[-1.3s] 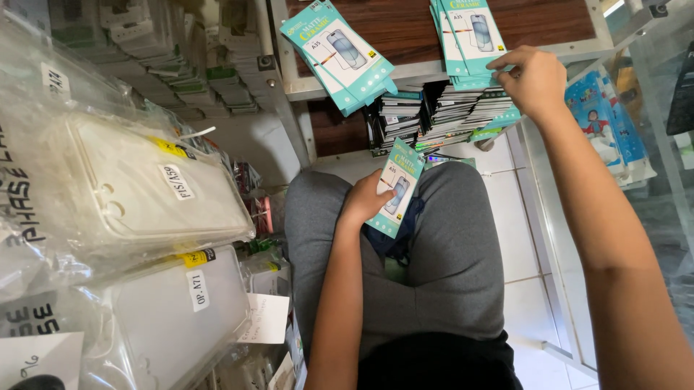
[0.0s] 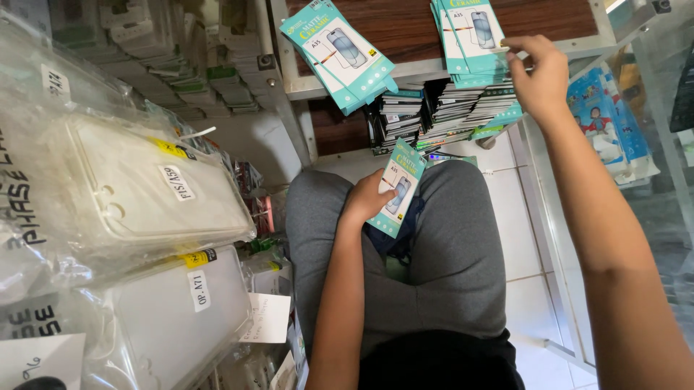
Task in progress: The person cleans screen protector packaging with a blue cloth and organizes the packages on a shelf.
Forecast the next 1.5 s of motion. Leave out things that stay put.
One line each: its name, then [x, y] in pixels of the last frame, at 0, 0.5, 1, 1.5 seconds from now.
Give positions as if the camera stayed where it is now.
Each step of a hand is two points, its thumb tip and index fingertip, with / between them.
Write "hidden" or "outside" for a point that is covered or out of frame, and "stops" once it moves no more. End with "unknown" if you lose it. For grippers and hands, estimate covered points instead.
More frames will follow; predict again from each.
teal screen protector package: [397, 188] [400, 173] [426, 182] [447, 196]
dark blue cloth: [398, 236] [398, 236] [405, 252] [457, 253]
left hand: [396, 191]/[391, 178] [397, 181]/[393, 165] [422, 191]/[418, 171] [447, 218]/[442, 196]
right hand: [510, 58]/[500, 47] [426, 172]/[435, 149] [458, 202]/[423, 193] [497, 224]/[453, 205]

